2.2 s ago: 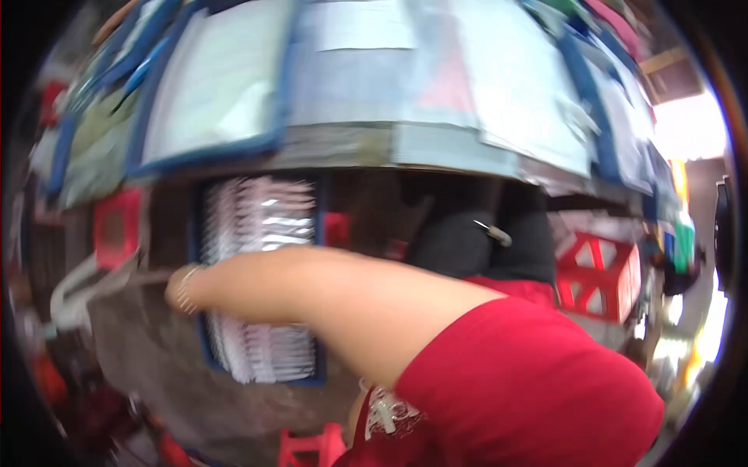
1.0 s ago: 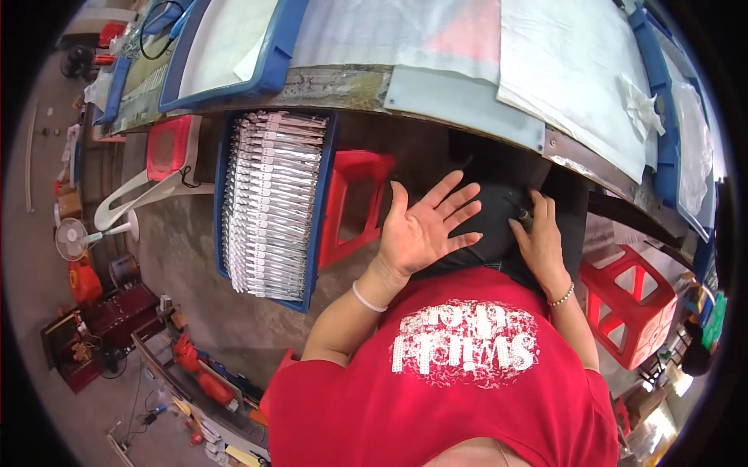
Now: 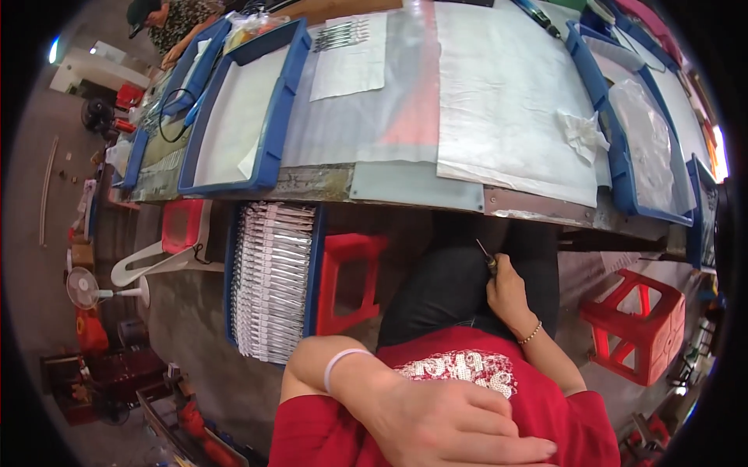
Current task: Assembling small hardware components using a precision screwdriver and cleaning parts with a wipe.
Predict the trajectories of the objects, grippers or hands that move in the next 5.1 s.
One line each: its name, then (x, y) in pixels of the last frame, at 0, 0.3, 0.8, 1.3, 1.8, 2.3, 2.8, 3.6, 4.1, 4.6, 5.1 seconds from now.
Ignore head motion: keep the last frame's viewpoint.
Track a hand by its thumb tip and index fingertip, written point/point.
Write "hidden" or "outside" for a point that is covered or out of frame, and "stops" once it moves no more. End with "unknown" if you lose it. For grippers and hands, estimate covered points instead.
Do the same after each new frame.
small precision screwdriver: (490, 262) (487, 263) (498, 275) stops
crumpled white tissue: (582, 133) (582, 133) (582, 133) (547, 196) (505, 278) (628, 411) (601, 391) (587, 416) (577, 432) (542, 404) (507, 261)
left hand: outside/(522, 457) (431, 276)/(421, 249) (446, 292)/(428, 253) (476, 290)/(453, 223) (480, 270)/(489, 263) (589, 454)/(598, 438) outside/(550, 435) (566, 437)/(598, 455) (484, 458)/(510, 462) (396, 445)/(452, 450) (490, 287)/(494, 238)
right hand: (495, 279)/(495, 258) (495, 283)/(495, 262) (569, 187)/(572, 167) (557, 211)/(555, 201) (527, 270)/(522, 267) (636, 335)/(603, 294) (588, 316)/(553, 304) (580, 308)/(549, 306) (558, 302)/(534, 306) (533, 293)/(507, 304) (534, 269)/(519, 271)

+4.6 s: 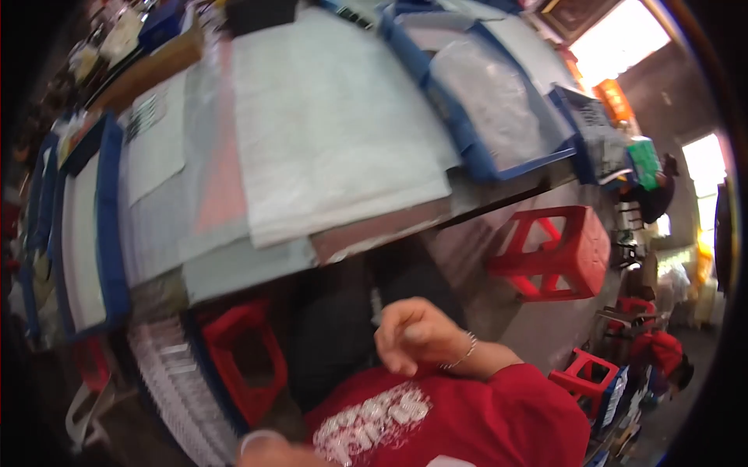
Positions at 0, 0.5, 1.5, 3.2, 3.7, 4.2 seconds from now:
crumpled white tissue: (449, 461) (353, 326) hidden (333, 348) (325, 320) hidden
left hand: outside (353, 350)/(335, 301) (322, 435)/outside (312, 382)/(335, 342) (316, 349)/(353, 285) (386, 331)/(412, 315)
right hand: (412, 329)/(390, 346) (411, 292)/(396, 298) (380, 349)/(372, 355) (383, 329)/(374, 326) (356, 327)/(332, 309) (420, 374)/(428, 350)

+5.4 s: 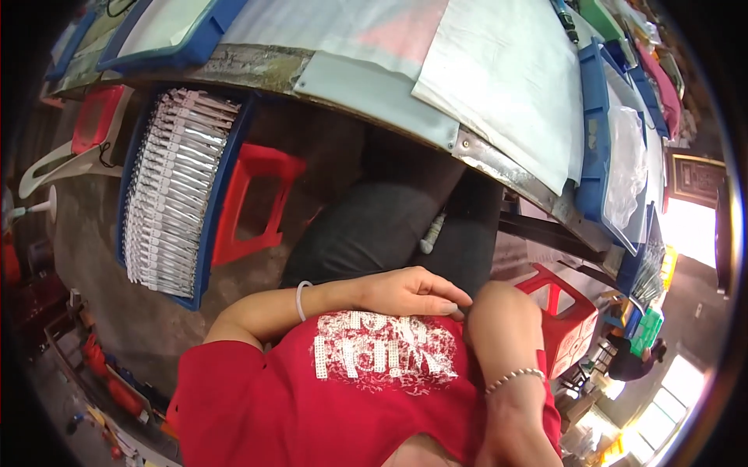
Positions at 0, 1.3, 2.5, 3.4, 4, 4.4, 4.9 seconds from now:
crumpled white tissue: hidden (181, 387) hidden (450, 217) (494, 213) hidden hidden
left hand: (449, 310)/(470, 304) (207, 392)/(161, 379) (548, 438)/(567, 448) (439, 178)/(466, 199) (483, 201)/(474, 205) (414, 195)/(404, 191) (386, 184)/(382, 191)
right hand: outside (420, 292)/(386, 242) (421, 286)/(399, 270) (486, 268)/(496, 249) (494, 217)/(493, 215) (484, 192)/(483, 198) (490, 150)/(493, 151)

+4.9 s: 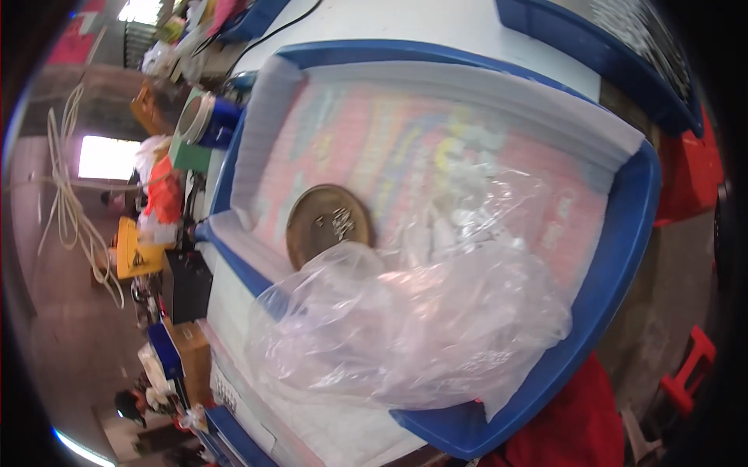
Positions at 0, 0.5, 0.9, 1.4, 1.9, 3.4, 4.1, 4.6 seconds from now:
small precision screwdriver: (467, 457) (467, 457) (467, 457) (467, 438) hidden (472, 444) stops
folded white tissue: hidden hidden hidden outside outside outside outside (353, 452)
left hand: (423, 451)/(436, 435) (445, 445)/(457, 424) (428, 462)/(408, 456) (425, 439)/(392, 419) outside outside outside outside/(322, 465)
right hand: (448, 229)/(450, 221) (480, 281)/(476, 273) (515, 352)/(503, 341) (480, 436)/(465, 424) (478, 415)/(471, 383) outside outside outside

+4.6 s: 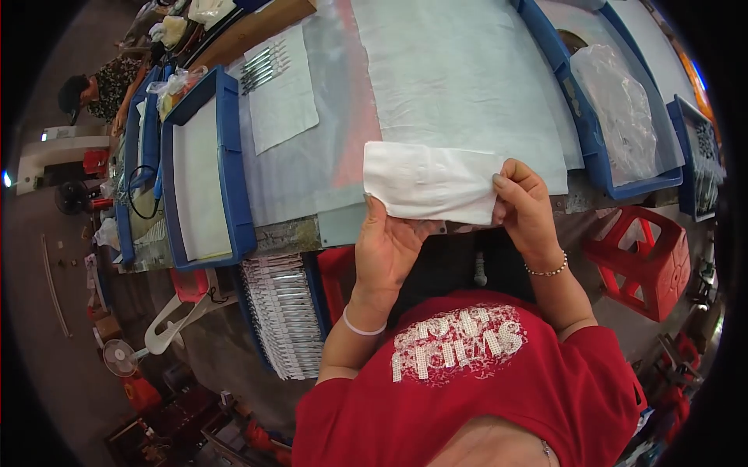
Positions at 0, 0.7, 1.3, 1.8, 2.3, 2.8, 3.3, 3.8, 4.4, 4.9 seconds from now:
small precision screwdriver: (480, 267) (480, 267) (486, 257) (479, 258) (472, 276) (472, 296) (473, 264) (501, 228) (511, 170) (502, 166)
folded white tissue: (430, 183) (509, 82) stops
metal drawing compass with white top: (265, 82) (265, 82) (274, 70) (320, 188) (437, 300) (397, 277) (412, 269) (449, 253) (479, 210) (475, 207)
left hand: (370, 197)/(400, 172) (312, 90)/(321, 83) (268, 78)/(270, 76) (320, 206)/(323, 193) (431, 306)/(437, 300) (378, 272)/(394, 246) (412, 280)/(423, 246) (444, 263)/(437, 212) (483, 204)/(490, 204) (479, 201)/(486, 206)
right hand: (498, 178)/(498, 184) (523, 230)/(522, 224) (474, 267)/(481, 243) (470, 275)/(476, 249) (461, 283)/(456, 268) (452, 309)/(450, 296) (448, 284)/(447, 264) (481, 245)/(480, 238) (488, 178)/(486, 177) (481, 177)/(481, 179)

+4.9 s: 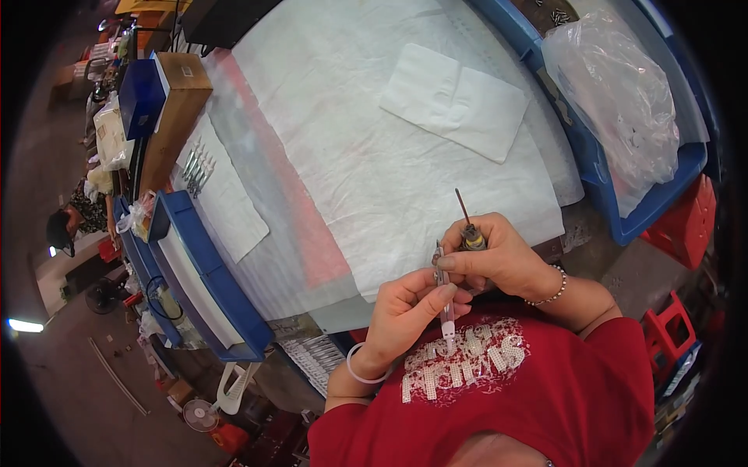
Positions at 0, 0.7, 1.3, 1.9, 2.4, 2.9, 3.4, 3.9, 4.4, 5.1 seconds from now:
small precision screwdriver: (471, 233) (464, 265) (461, 295) (478, 310) (487, 335) (463, 329) (473, 327) (471, 321) (468, 314) (458, 324)
metal drawing compass with white top: (444, 297) (443, 325) (442, 348) (418, 348) (420, 325) (442, 317) (447, 317) (448, 311) (447, 305) (442, 308)
left hand: (447, 289)/(461, 282) (444, 315)/(460, 307) (441, 338)/(458, 329) (419, 359)/(411, 307) (428, 332)/(439, 321) (446, 324)/(459, 323) (451, 323)/(455, 323) (454, 315)/(453, 317) (453, 311)/(452, 311) (448, 313)/(454, 320)
right hand: (444, 263)/(447, 259) (436, 293)/(441, 294) (434, 323)/(438, 321) (447, 322)/(445, 318) (492, 346)/(483, 326) (482, 342)/(468, 334) (481, 334)/(475, 324) (474, 334)/(462, 320) (477, 330)/(460, 315) (477, 338)/(463, 329)

